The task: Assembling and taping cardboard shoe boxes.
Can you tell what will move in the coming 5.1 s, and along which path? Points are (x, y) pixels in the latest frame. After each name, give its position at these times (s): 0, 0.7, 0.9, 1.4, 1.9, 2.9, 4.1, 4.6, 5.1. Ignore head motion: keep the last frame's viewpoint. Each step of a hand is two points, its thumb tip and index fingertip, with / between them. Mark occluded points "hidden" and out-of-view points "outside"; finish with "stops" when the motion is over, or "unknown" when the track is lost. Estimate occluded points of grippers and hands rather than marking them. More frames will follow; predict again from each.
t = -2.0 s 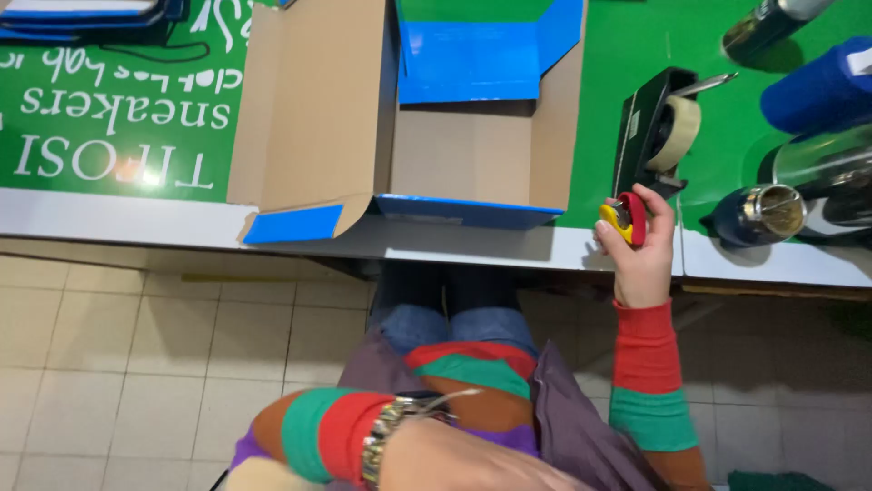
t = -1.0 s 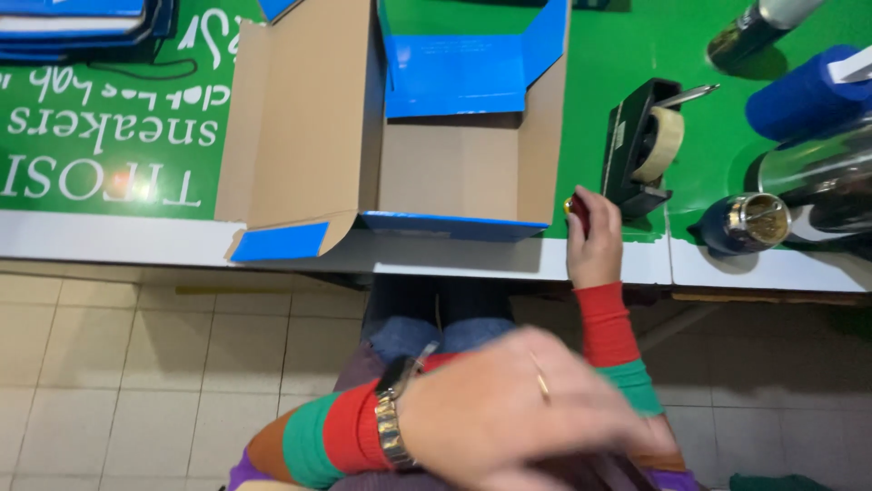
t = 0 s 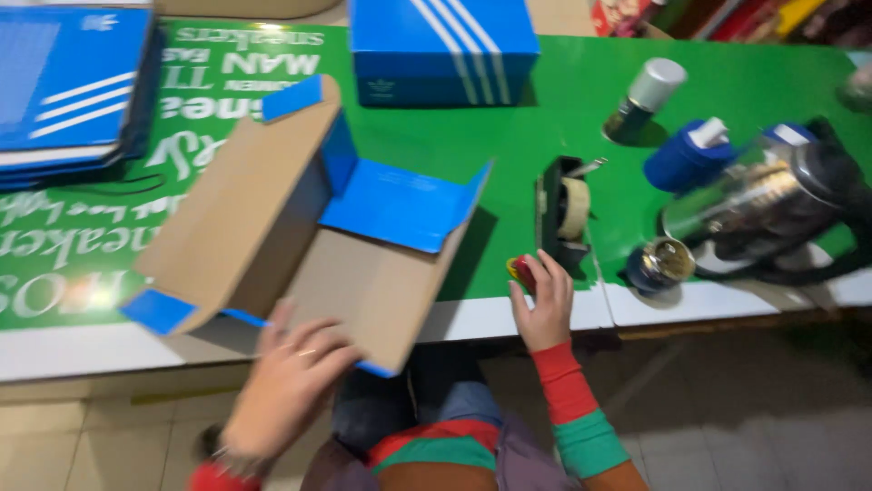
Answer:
open blue cardboard shoe box: (327, 245) (270, 239) (255, 221) (231, 233) (243, 247) (234, 245) (244, 241) (310, 228) (314, 214)
small red and yellow stapler: (522, 271) (523, 262) (523, 262) (523, 262) (523, 262) (523, 262) (523, 262) (535, 262) (555, 260)
dark blue mate cup with metal straw: (659, 266) (645, 259) (654, 259) (549, 378) (534, 416) (591, 301) (653, 249) stops
black tape dispenser: (564, 211) (564, 211) (564, 211) (564, 211) (564, 211) (564, 211) (567, 188) (565, 176) (565, 176)
left hand: (339, 371)/(356, 352) (314, 343)/(330, 313) (274, 348)/(298, 318) (256, 348)/(269, 315) (226, 376)/(245, 359) (265, 387)/(229, 341) (271, 396)/(270, 349) (275, 386)/(284, 347) (287, 361)/(213, 316)
right hand: (513, 283)/(530, 256) (613, 264)/(684, 245) (619, 265)/(684, 246) (532, 447)/(572, 319) (531, 462)/(545, 366) (558, 346)/(623, 271) (556, 234)/(614, 203) (537, 272)/(543, 247) (439, 279)/(437, 257)

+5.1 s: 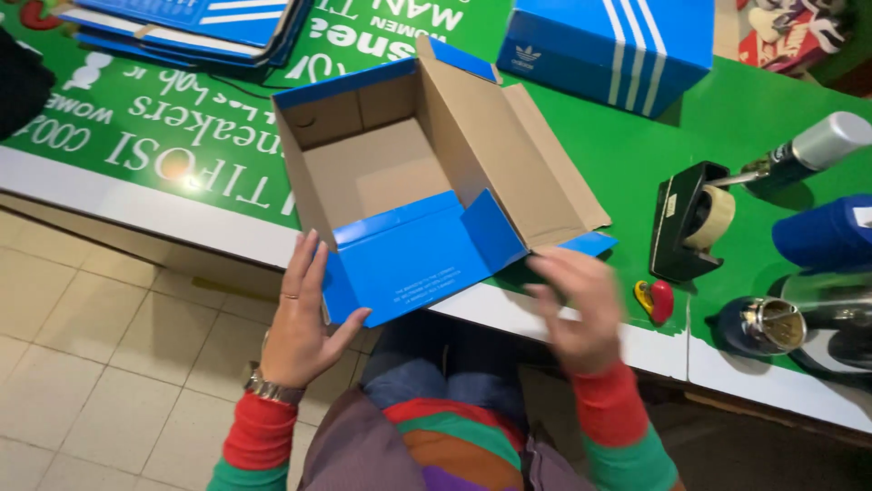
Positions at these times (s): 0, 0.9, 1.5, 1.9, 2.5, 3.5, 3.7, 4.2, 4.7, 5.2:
open blue cardboard shoe box: (416, 184) (442, 194) (443, 204) (446, 197) (449, 198) (453, 222) (458, 222) stops
left hand: (363, 311)/(320, 246) (370, 317)/(328, 251) (378, 311)/(352, 270) (400, 265)/(372, 234) (387, 305)/(390, 300) (392, 328)/(382, 301) (386, 315)/(364, 270) (393, 319)/(397, 273) (392, 316)/(406, 309) (405, 315)/(413, 304)
right hand: (533, 283)/(544, 261) (398, 242)/(408, 226) (403, 253)/(400, 221) (502, 238)/(502, 222) (522, 222)/(511, 196) (493, 376)/(480, 359) (496, 376)/(482, 359) (494, 375)/(480, 358) (492, 375)/(478, 358) (489, 368)/(477, 352)

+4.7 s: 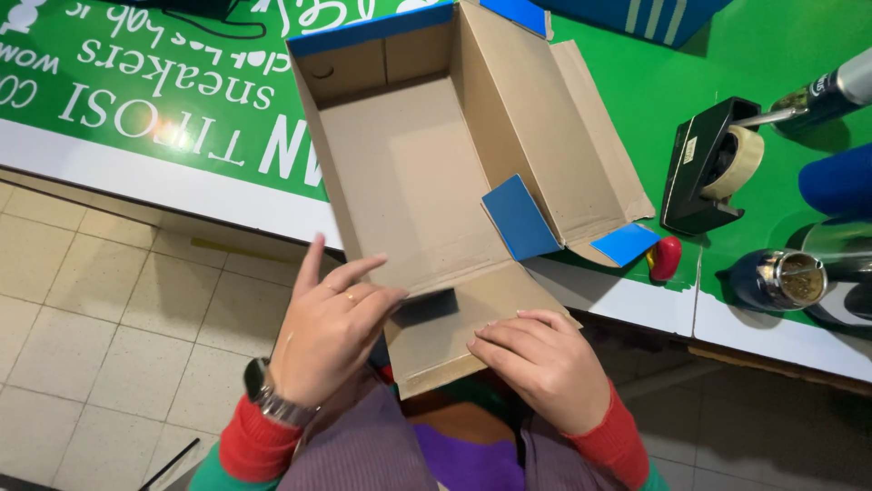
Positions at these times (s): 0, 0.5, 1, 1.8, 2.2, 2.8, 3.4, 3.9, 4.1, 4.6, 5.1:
open blue cardboard shoe box: (447, 184) (451, 184) (447, 177) (449, 169) (445, 166) stops
left hand: (381, 300)/(396, 291) (396, 297)/(404, 286) (398, 301)/(405, 288) (405, 302)/(404, 297) (410, 317)/(409, 305) (408, 294)/(434, 266) (421, 295)/(425, 276) (434, 298)/(418, 291) (432, 295)/(415, 293) (429, 295)/(430, 288) (436, 303)/(434, 293)
right hand: (493, 359)/(477, 341) (490, 350)/(476, 335) (523, 317)/(511, 235) (526, 291)/(515, 273) (502, 285)/(512, 266) (483, 276)/(498, 247) (483, 286)/(492, 257) (479, 283)/(486, 270) (491, 281)/(482, 254) (440, 294)/(466, 274) (436, 296)/(460, 277)

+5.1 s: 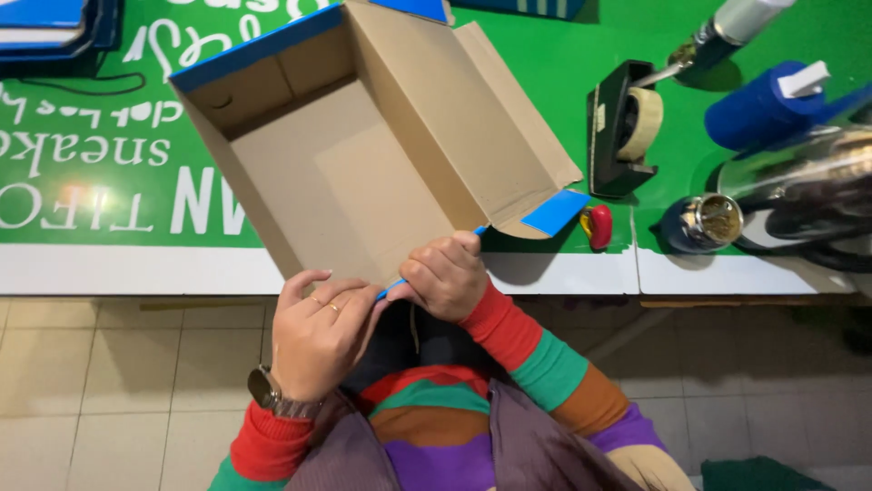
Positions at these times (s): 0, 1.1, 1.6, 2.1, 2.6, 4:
open blue cardboard shoe box: (361, 157) (367, 144) (373, 142) (375, 145) (376, 139) (372, 146)
small red and yellow stapler: (597, 225) (608, 214) (585, 234) (496, 239) hidden hidden
left hand: (384, 301)/(379, 292) (403, 280)/(399, 273) (409, 277)/(406, 271) (411, 276)/(406, 267) (410, 279)/(409, 268) (358, 306)/(349, 301)
right hand: (385, 293)/(406, 269) (594, 217)/(622, 198) (554, 240)/(572, 191) (479, 265)/(486, 218) (463, 266)/(482, 224) (379, 311)/(393, 278)

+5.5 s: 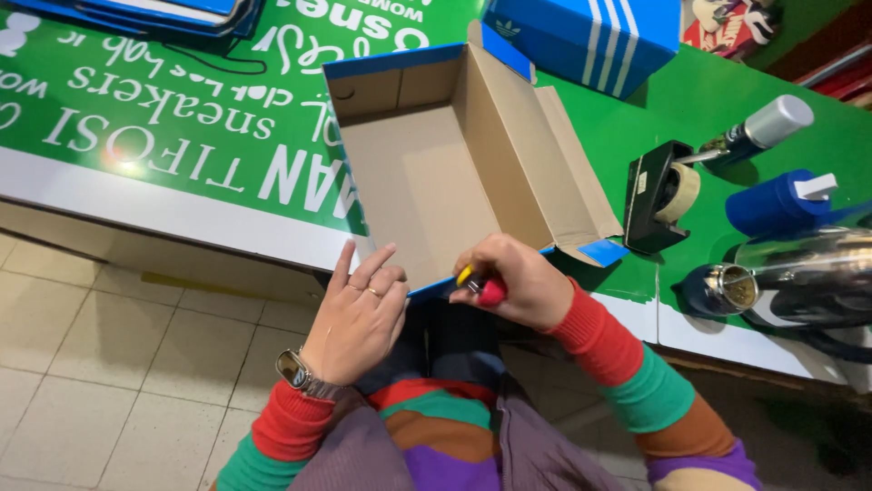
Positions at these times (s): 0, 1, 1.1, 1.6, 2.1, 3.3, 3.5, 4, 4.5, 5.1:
small red and yellow stapler: (481, 284) (505, 305) (505, 300) (493, 289) (429, 304) (455, 292) (529, 253) (495, 260) (471, 255) (479, 264)
left hand: (402, 306)/(402, 292) (398, 306)/(403, 294) (398, 307)/(403, 295) (398, 305)/(400, 294) (399, 299)/(400, 286) (428, 318)/(400, 284) (430, 312)/(407, 280) (456, 277)/(450, 273) (459, 278)/(452, 266) (471, 284)/(459, 248)
right hand: (458, 303)/(476, 266) (481, 317)/(519, 294) (477, 315)/(520, 288) (476, 305)/(474, 254) (415, 332)/(421, 278) (447, 286)/(445, 264) (501, 269)/(518, 222) (481, 261)/(488, 248) (458, 251)/(473, 236) (482, 293)/(465, 247)

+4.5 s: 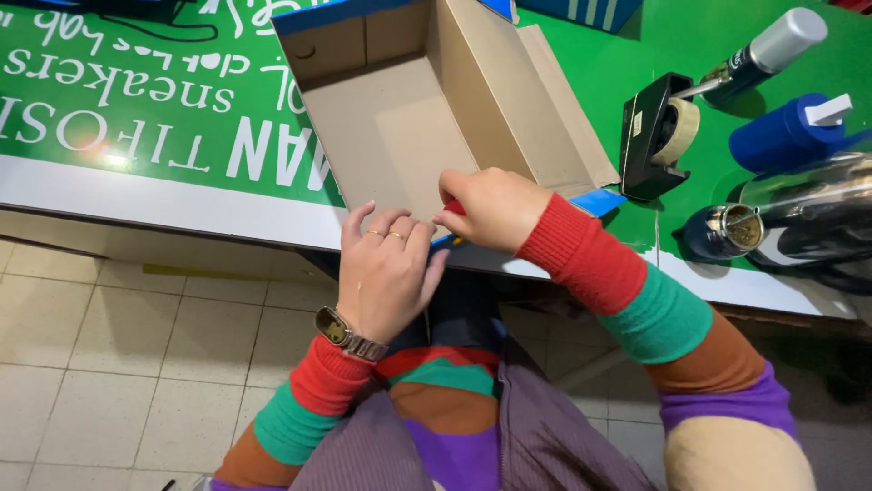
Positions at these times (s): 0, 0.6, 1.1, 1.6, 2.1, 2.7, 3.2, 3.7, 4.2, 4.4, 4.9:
open blue cardboard shoe box: (433, 120) (429, 125) (430, 124) (435, 122) (437, 123) (443, 125) (443, 125) (431, 130) (409, 151) (391, 134) (437, 158)
small red and yellow stapler: (455, 221) (464, 229) (464, 231) (526, 208) (596, 293) (618, 261) (633, 253) (629, 262) stops
left hand: (441, 247)/(431, 235) (454, 252)/(436, 215) (450, 252)/(440, 223) (445, 258)/(431, 222) (458, 249)/(446, 245) (431, 264)/(414, 200) (326, 267)/(294, 205) (399, 291)/(314, 217) (315, 254)/(214, 224) (345, 278)/(311, 238) (315, 277)/(297, 262)
right hand: (439, 218)/(455, 200) (468, 260)/(445, 213) (462, 247)/(448, 216) (512, 242)/(512, 177) (570, 308)/(598, 267) (597, 263)/(633, 247) (600, 262)/(621, 248) (504, 252)/(513, 226) (452, 313)/(459, 269) (449, 314)/(452, 282) (539, 286)/(527, 261)

